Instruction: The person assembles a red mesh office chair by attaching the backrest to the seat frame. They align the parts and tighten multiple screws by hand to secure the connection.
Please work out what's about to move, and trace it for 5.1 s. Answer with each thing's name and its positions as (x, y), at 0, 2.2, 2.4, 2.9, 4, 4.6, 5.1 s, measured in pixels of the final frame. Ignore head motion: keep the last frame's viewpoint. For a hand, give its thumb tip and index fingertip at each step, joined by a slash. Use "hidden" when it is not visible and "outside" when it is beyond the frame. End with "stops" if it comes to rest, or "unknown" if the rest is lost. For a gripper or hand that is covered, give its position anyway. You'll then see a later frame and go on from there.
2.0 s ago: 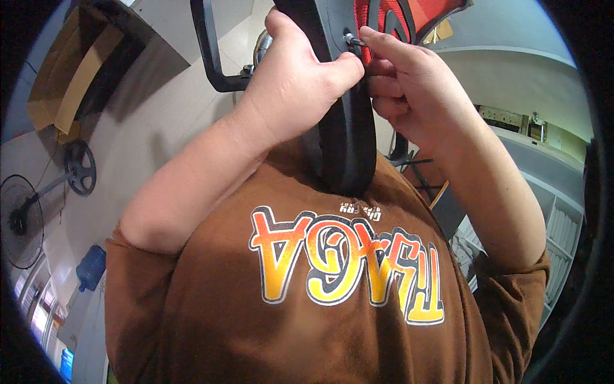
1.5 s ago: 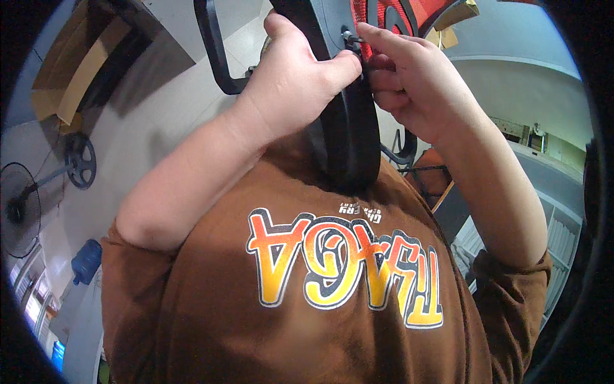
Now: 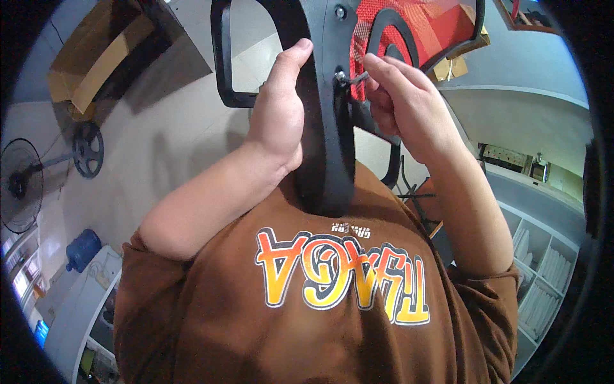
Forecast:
red mesh office chair with black armrests: (360, 48) (345, 75) (336, 68) (328, 65) (325, 67) (321, 74) (316, 75)
metal hex key: (357, 79) (403, 115) (404, 90) (304, 26) stops
left hand: (306, 44)/(332, 49) (224, 64)/(274, 61) (243, 52)/(278, 58) (256, 35)/(279, 38) (273, 27)/(283, 33) (277, 29)/(286, 35) (288, 35)/(290, 36)
right hand: (364, 59)/(363, 84) (398, 114)/(397, 116) (405, 98)/(400, 96) (310, 38)/(307, 26) (307, 33)/(305, 25) (306, 38)/(307, 31) (308, 44)/(315, 28)

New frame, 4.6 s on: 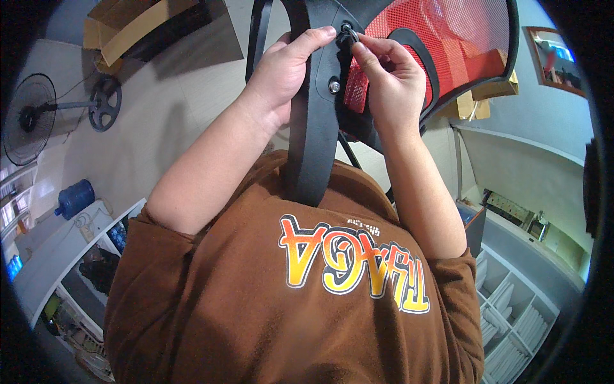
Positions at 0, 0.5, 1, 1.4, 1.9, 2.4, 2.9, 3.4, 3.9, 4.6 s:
red mesh office chair with black armrests: (357, 82) (352, 81) (370, 82) (373, 83) (350, 118) (409, 71) (420, 73) (422, 77) (352, 86) (353, 101)
metal hex key: (354, 36) (353, 34) (365, 42) (358, 21) (340, 35) (322, 51) (332, 50) (343, 48) (354, 48) hidden
left hand: (328, 30)/(333, 38) (336, 37)/(337, 39) (345, 52)/(345, 49) (319, 31)/(329, 46) (284, 23)/(320, 35) (293, 25)/(326, 38) (302, 26)/(336, 42) (302, 29)/(335, 43) (292, 26)/(326, 38) (287, 24)/(320, 37)
right hand: (351, 45)/(354, 39) (351, 52)/(361, 38) (385, 49)/(379, 31) (372, 23)/(363, 3) (333, 46)/(311, 22) (311, 70)/(323, 58) (329, 72)/(346, 68) (335, 92)/(352, 86) (349, 65)/(347, 31) (319, 73)/(314, 40)

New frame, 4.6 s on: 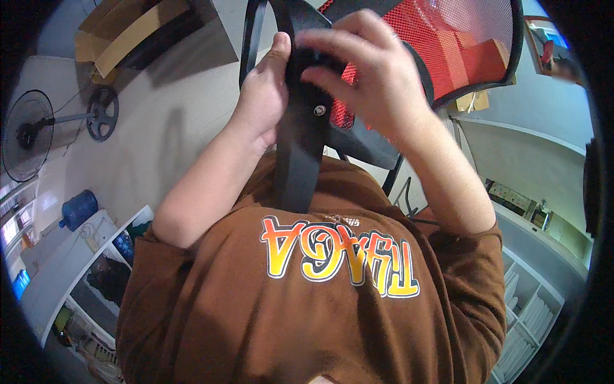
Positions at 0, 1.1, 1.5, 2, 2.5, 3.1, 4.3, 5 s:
red mesh office chair with black armrests: (347, 106) (347, 113) (414, 85) (413, 82) (361, 87) (381, 57) (374, 47) (383, 45)
metal hex key: hidden (339, 54) (338, 64) (337, 76) (361, 52) (344, 62) (334, 56) (338, 48)
left hand: (277, 33)/(311, 42) (288, 31)/(322, 49) (280, 35)/(316, 49) (285, 33)/(324, 43) (285, 33)/(321, 47) (274, 34)/(311, 47) (270, 32)/(307, 44) (271, 29)/(309, 40)
right hand: (311, 81)/(304, 49) (318, 56)/(319, 37) (302, 75)/(315, 62) (323, 84)/(335, 58) (380, 61)/(373, 47) (330, 97)/(322, 91) (322, 81)/(312, 68) (331, 79)/(339, 63)

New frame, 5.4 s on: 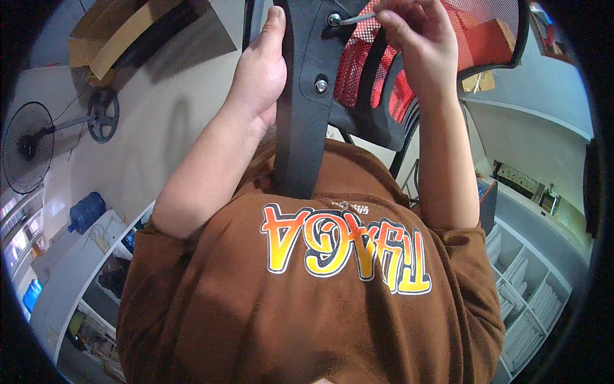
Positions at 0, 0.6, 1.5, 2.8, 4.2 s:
red mesh office chair with black armrests: (360, 62) (343, 94) (416, 62) (361, 64) (363, 78)
metal hex key: (357, 19) (317, 16) (334, 37) (354, 17) hidden
left hand: (267, 14)/(306, 27) (276, 15)/(311, 28) (271, 10)/(307, 22) outside/(333, 5) outside/(323, 6)
right hand: (380, 8)/outside (295, 21)/(295, 11) (310, 25)/(335, 12) (375, 5)/outside (337, 11)/outside

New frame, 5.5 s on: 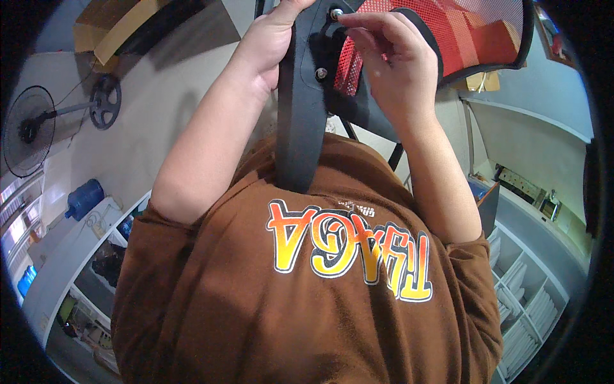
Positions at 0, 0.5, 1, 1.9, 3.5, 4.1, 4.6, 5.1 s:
red mesh office chair with black armrests: (350, 62) (359, 47) (366, 44) (367, 30) (374, 56) (374, 64) (380, 52) (384, 43)
metal hex key: (341, 16) (344, 67) (338, 78) (342, 74) (345, 94) (342, 99) (349, 100) (385, 77)
left hand: outside/(331, 9) outside/(332, 9) outside/(339, 5) outside/(343, 6) outside/(344, 14) outside/(345, 17) outside/(347, 12) (328, 5)/(331, 15)
right hand: (345, 33)/(346, 19) (370, 74)/(356, 61) (376, 79)/(347, 73) (362, 79)/(346, 66) (355, 102)/(364, 92) (364, 116)/(370, 109) (346, 104)/(361, 101) (390, 72)/(387, 70)

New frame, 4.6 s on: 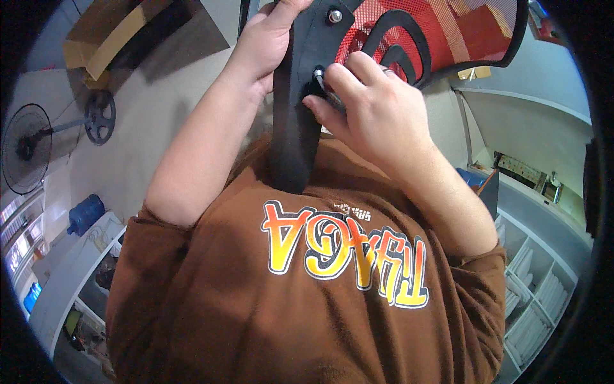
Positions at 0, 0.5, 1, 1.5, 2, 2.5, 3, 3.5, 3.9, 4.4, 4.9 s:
red mesh office chair with black armrests: (355, 40) (358, 32) (378, 36) (367, 26) (364, 28) (371, 30) (369, 33) (367, 31) (358, 41) (338, 52) (356, 61)
metal hex key: (326, 90) (362, 64) (357, 68) (348, 39) (361, 31) (354, 93) (338, 79) (342, 83) (335, 91) (328, 82) (330, 100)
left hand: outside/(319, 6) (296, 0)/(304, 11) (316, 36)/(306, 29) (321, 6)/(316, 15) outside/(330, 9) outside/(332, 8) outside/(336, 7) outside/(331, 7) outside/(325, 1) outside/(329, 2) outside/(329, 14)
right hand: (323, 95)/(338, 91) (367, 59)/(364, 58) (360, 86)/(359, 60) (367, 55)/(357, 42) (388, 44)/(365, 31) (369, 94)/(351, 80) (362, 92)/(344, 80) (346, 89)/(344, 71) (326, 99)/(342, 90) (374, 86)/(374, 78) (346, 116)/(356, 114)

